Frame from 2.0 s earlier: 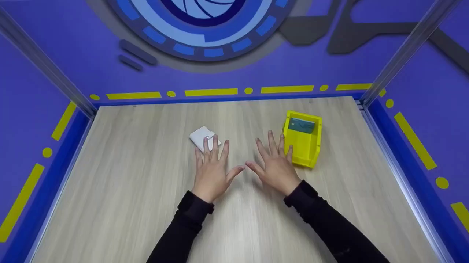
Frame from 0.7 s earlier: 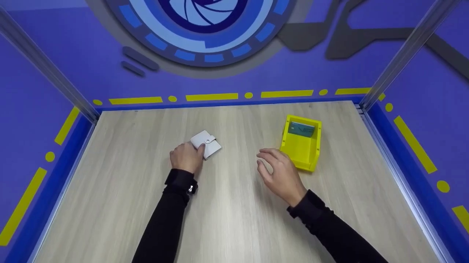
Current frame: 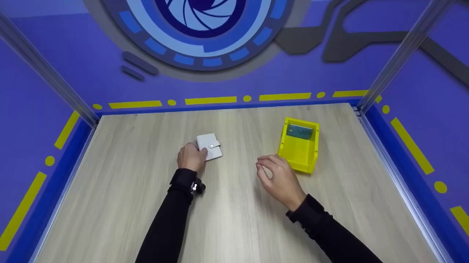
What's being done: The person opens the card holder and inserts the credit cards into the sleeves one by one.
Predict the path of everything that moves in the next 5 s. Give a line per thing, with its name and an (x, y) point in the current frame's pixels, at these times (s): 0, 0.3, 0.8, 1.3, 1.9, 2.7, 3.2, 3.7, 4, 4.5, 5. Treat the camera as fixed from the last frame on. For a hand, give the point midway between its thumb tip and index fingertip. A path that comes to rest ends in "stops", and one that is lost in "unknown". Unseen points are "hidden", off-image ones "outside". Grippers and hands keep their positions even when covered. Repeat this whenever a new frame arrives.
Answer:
white card holder: (209, 147) (210, 148) (225, 140) (240, 146) (240, 149) (237, 154) (240, 157) (241, 160) (241, 159) (244, 162) (246, 164)
left hand: (205, 154) (207, 151) (221, 144) (239, 155) (244, 158) (235, 159) (235, 158) (235, 157) (235, 157) (239, 161) (242, 162)
right hand: (259, 168) (262, 166) (258, 159) (247, 156) (248, 157) (254, 151) (254, 156) (253, 160) (252, 160) (253, 162) (254, 164)

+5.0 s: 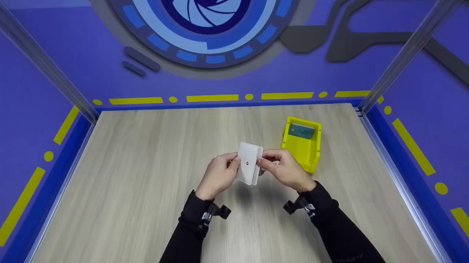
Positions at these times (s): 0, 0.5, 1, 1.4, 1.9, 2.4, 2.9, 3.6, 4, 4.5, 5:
white card holder: (249, 163) (249, 164) (251, 162) (253, 163) (247, 173) (245, 186) stops
left hand: (244, 160) (244, 160) (246, 158) (253, 164) (231, 171) (226, 185) (226, 183) (224, 183) (225, 184) (230, 182) (231, 181)
right hand: (257, 163) (257, 165) (260, 164) (261, 165) (266, 172) (268, 182) (264, 169) (255, 174) (258, 175) (255, 172) (240, 170)

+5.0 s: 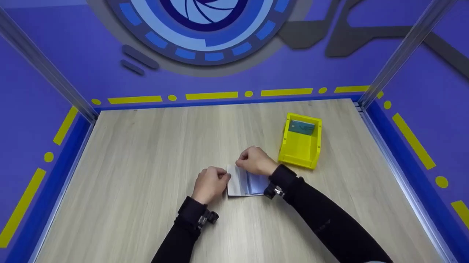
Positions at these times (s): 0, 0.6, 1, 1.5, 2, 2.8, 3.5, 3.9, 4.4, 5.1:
teal credit card: (301, 128) (301, 128) (301, 128) (301, 128) (301, 128) (301, 128) (303, 108) (277, 128) (251, 170) (253, 174)
right hand: (241, 168) (243, 167) (251, 174) (257, 173) (298, 131) (315, 125) (315, 118) (290, 135) (263, 176) (265, 183)

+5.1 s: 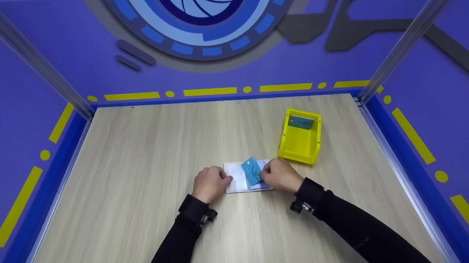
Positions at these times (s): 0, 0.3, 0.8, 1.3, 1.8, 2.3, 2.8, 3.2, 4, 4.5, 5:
teal credit card: (252, 171) (251, 171) (248, 173) (247, 173) (245, 172) (243, 172) (237, 174) stops
right hand: (265, 180) (263, 179) (262, 181) (259, 182) (259, 182) (255, 182) (250, 184) (252, 172) (261, 162) (261, 161) (257, 159)

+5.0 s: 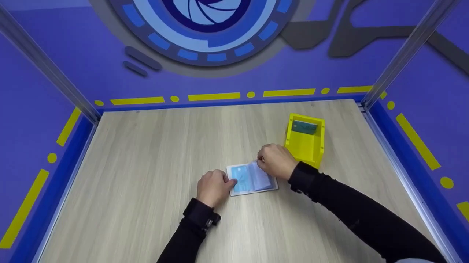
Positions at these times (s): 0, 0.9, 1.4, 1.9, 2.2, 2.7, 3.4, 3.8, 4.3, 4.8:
teal credit card: (304, 128) (304, 128) (304, 128) (304, 128) (304, 128) (304, 128) (304, 128) (304, 127) (308, 123) (287, 129)
right hand: (261, 164) (244, 166) (241, 168) (264, 148) (278, 151) (316, 129) (319, 126) (319, 126) (319, 126) (299, 141)

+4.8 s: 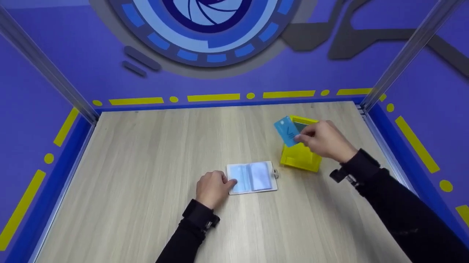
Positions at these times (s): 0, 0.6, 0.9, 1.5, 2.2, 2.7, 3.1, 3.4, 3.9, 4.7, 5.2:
teal credit card: (287, 131) (259, 170) (256, 172) (255, 174) (256, 174) (252, 175) (249, 175) (246, 176) (245, 174) (241, 174) (240, 174)
right hand: (299, 143) (271, 175) (268, 179) (268, 181) (269, 182) (265, 183) (263, 183) (260, 183) (258, 181) (253, 184) (253, 182)

